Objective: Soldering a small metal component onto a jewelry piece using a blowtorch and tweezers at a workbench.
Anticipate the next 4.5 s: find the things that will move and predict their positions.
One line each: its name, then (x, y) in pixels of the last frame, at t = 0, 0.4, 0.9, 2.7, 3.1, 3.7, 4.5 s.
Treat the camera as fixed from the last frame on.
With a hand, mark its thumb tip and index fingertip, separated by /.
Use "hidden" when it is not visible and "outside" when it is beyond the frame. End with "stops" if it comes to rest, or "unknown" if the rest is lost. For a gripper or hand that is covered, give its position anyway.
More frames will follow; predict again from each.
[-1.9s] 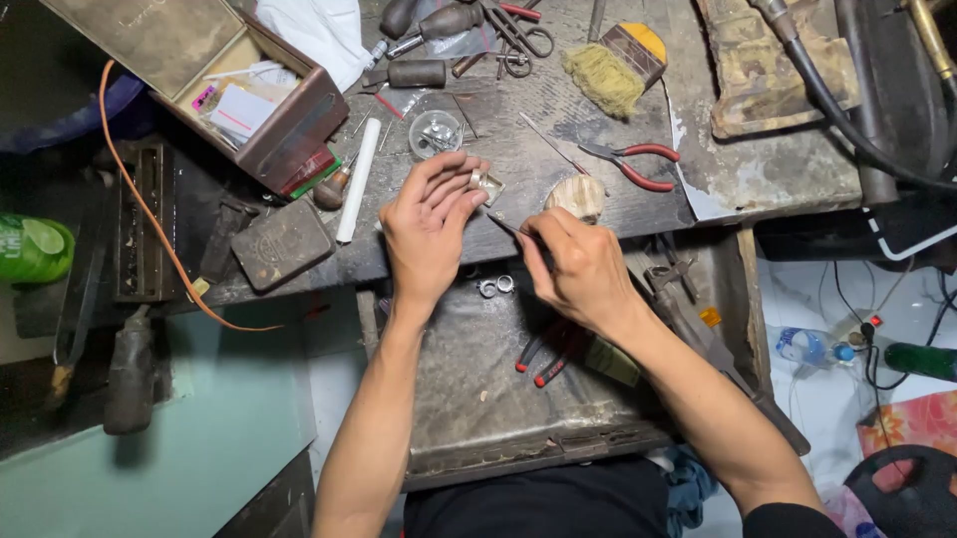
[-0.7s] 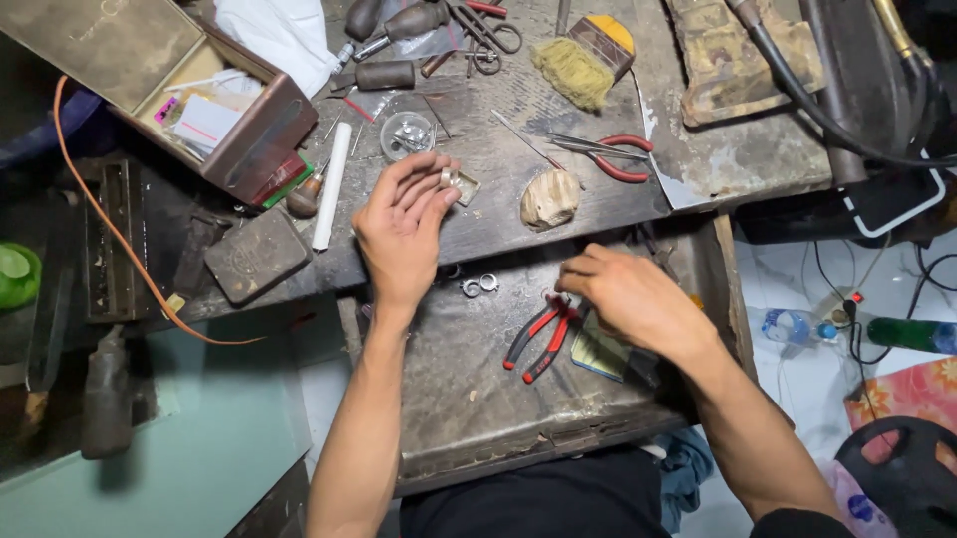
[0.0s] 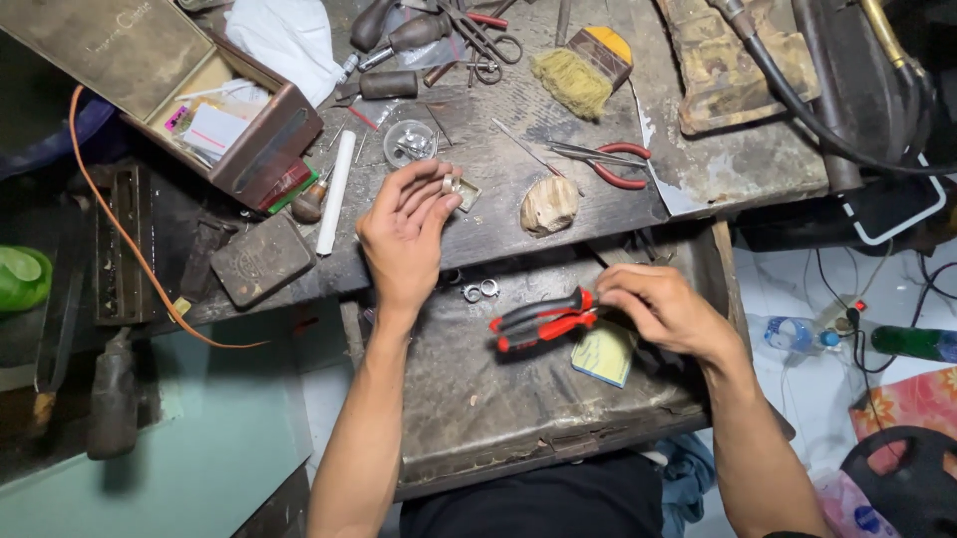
pliers with red and black handles: (547, 318) (557, 306) (576, 290) hidden hidden hidden hidden
right hand: (601, 293)/(594, 301) (614, 292)/(609, 293) (643, 269)/(639, 280) unknown

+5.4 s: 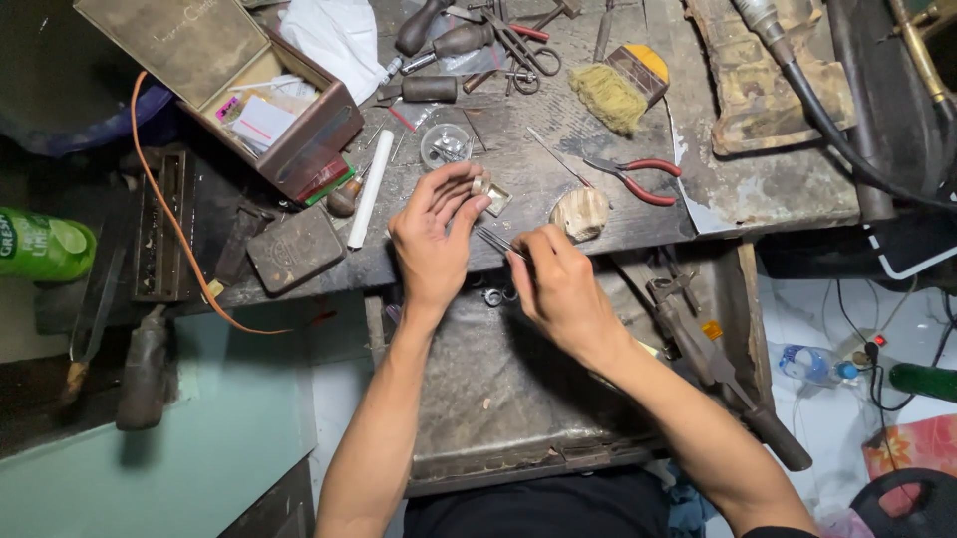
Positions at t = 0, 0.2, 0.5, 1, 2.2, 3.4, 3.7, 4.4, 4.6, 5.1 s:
metal tweezers: (501, 245) (499, 244) (497, 243) (507, 227) (517, 207) stops
right hand: (509, 255)/(514, 249) (503, 252)/(508, 246) (504, 250)/(506, 244) (516, 231)/(519, 228) (529, 217)/(531, 212) (520, 216)/(521, 213) stops

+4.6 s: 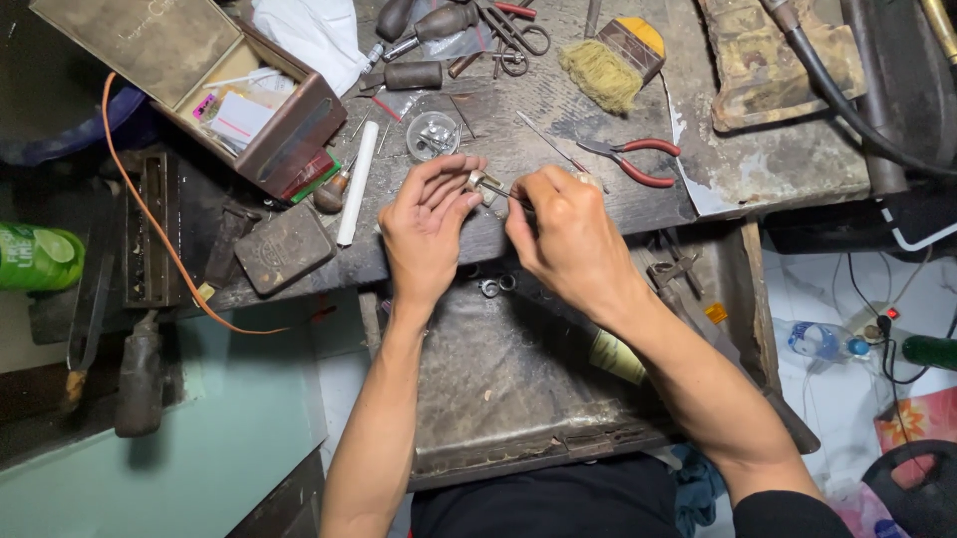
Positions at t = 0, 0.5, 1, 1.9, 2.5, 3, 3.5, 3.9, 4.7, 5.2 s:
metal tweezers: (505, 194) (502, 194) (514, 187) (513, 194) (512, 196) (503, 194) (512, 201) (509, 196) (513, 197) (522, 146)
right hand: (515, 200)/(515, 195) (508, 200)/(509, 198) (529, 194)/(528, 191) (523, 201)/(524, 196) (518, 203)/(518, 193) (514, 204)/(515, 199) (526, 207)/(526, 203) (525, 202)/(523, 199) (525, 200)/(525, 194) (548, 159)/(533, 146)

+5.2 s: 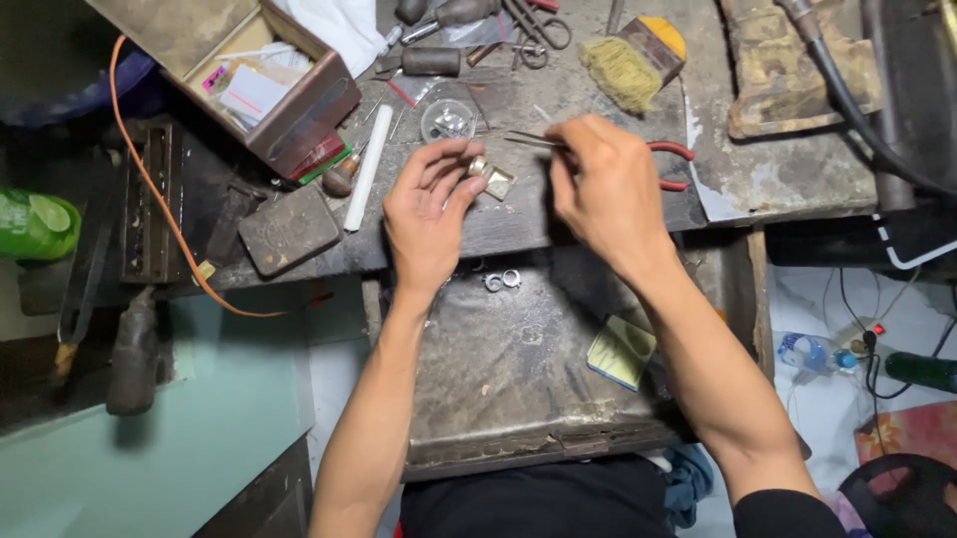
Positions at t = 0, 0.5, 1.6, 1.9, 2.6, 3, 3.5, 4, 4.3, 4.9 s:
silver ring: (478, 166) (512, 186) (545, 231) (549, 233) (706, 193) (779, 146) (814, 162) (873, 166) (856, 170) (800, 123)
rotary handpiece with black flexible shaft: (805, 8) (805, 8) (805, 8) (805, 8) (805, 8) (805, 8) outside (786, 127) (663, 285) (608, 308)
left hand: (485, 178)/(464, 141) (509, 199)/(495, 150) (538, 242)/(527, 175) (543, 246)/(533, 180) (618, 127)/(637, 74) outside outside (694, 107)/(697, 125) (615, 283)/(625, 280) (592, 331)/(587, 306)
right hand: (561, 156)/(548, 141) (541, 182)/(531, 178) (560, 222)/(549, 220) (558, 223)/(551, 220) (718, 192)/(717, 186) (791, 148)/(790, 140) (828, 163)/(829, 153) (902, 164)/(898, 159) (875, 168)/(884, 162) (814, 124)/(817, 115)

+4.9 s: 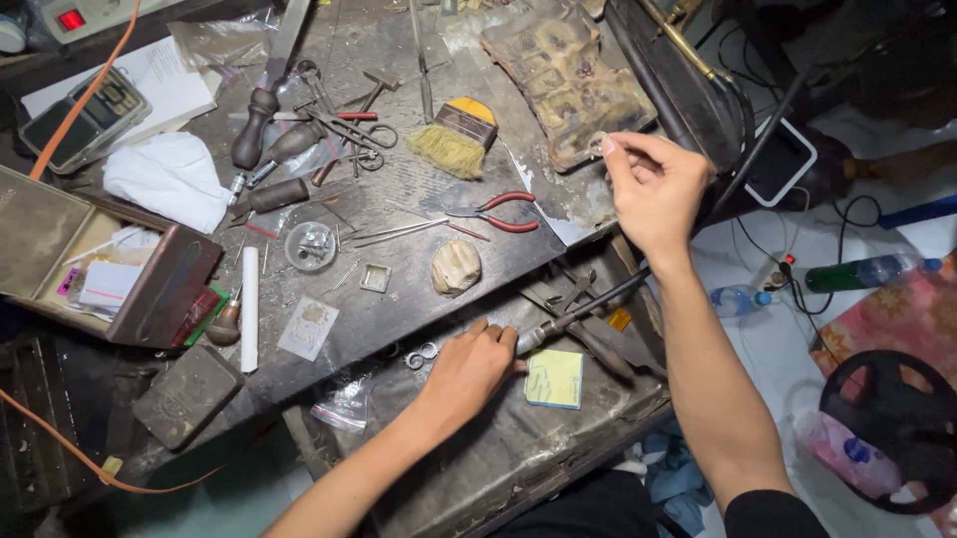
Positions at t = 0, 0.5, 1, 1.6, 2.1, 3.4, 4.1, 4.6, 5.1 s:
silver ring: (598, 145) (611, 137) (620, 130) (622, 137) (596, 114) stops
scorched tan soldering block: (568, 87) (581, 85) (583, 87) (591, 95) (583, 90) stops
left hand: (518, 368)/(506, 347) (517, 155)/(541, 19) (565, 146)/(503, 28) (559, 146)/(532, 62) (573, 130)/(576, 108) (569, 131)/(581, 108) (570, 132)/(575, 111) (587, 92)/(551, 140) (548, 261)/(570, 218)
right hand: (609, 143)/(607, 136) (618, 136)/(616, 132) (626, 129)/(625, 122) (628, 136)/(628, 127) (600, 116)/(601, 103) (600, 114)/(598, 103) (603, 114)/(600, 101) (621, 105)/(620, 144) (602, 221)/(592, 216)

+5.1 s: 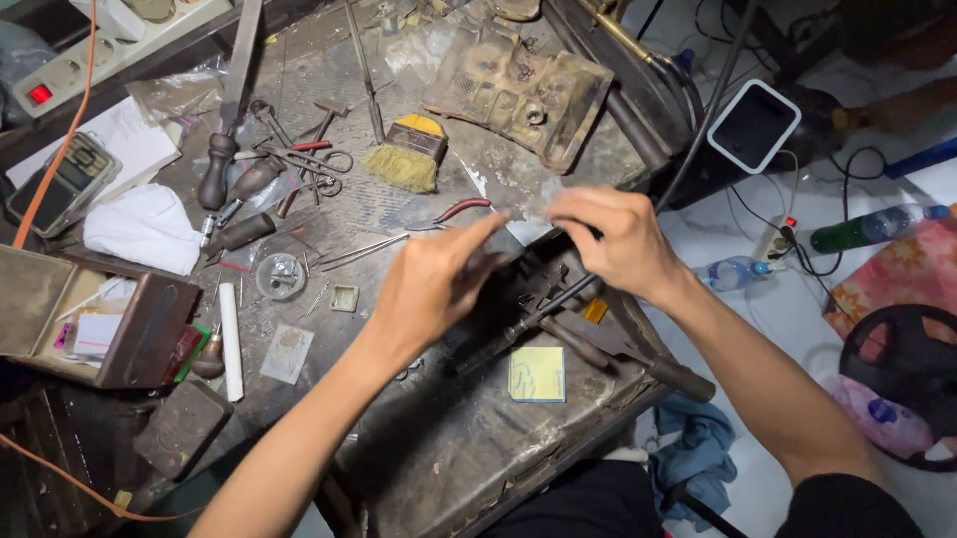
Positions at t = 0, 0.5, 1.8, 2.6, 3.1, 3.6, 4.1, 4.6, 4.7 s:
rotary handpiece with black flexible shaft: (486, 353) (486, 353) (494, 365) outside outside (517, 286) (512, 334) (511, 358) (520, 370)
left hand: (498, 263)/(511, 220) (450, 371)/(465, 341) (491, 395)/(479, 376) (436, 377)/(412, 318) (427, 385)/(407, 333) (452, 400)/(448, 372) (473, 402)/(468, 377) (483, 406)/(479, 383) (488, 411)/(483, 384)
right hand: (553, 216)/(541, 213) (621, 313)/(609, 322) (582, 320)/(590, 293) (590, 29)/(593, 19) (577, 35)/(584, 34) (632, 251)/(623, 243) (601, 302)/(600, 296) (593, 325)/(593, 318) (601, 335)/(602, 327)

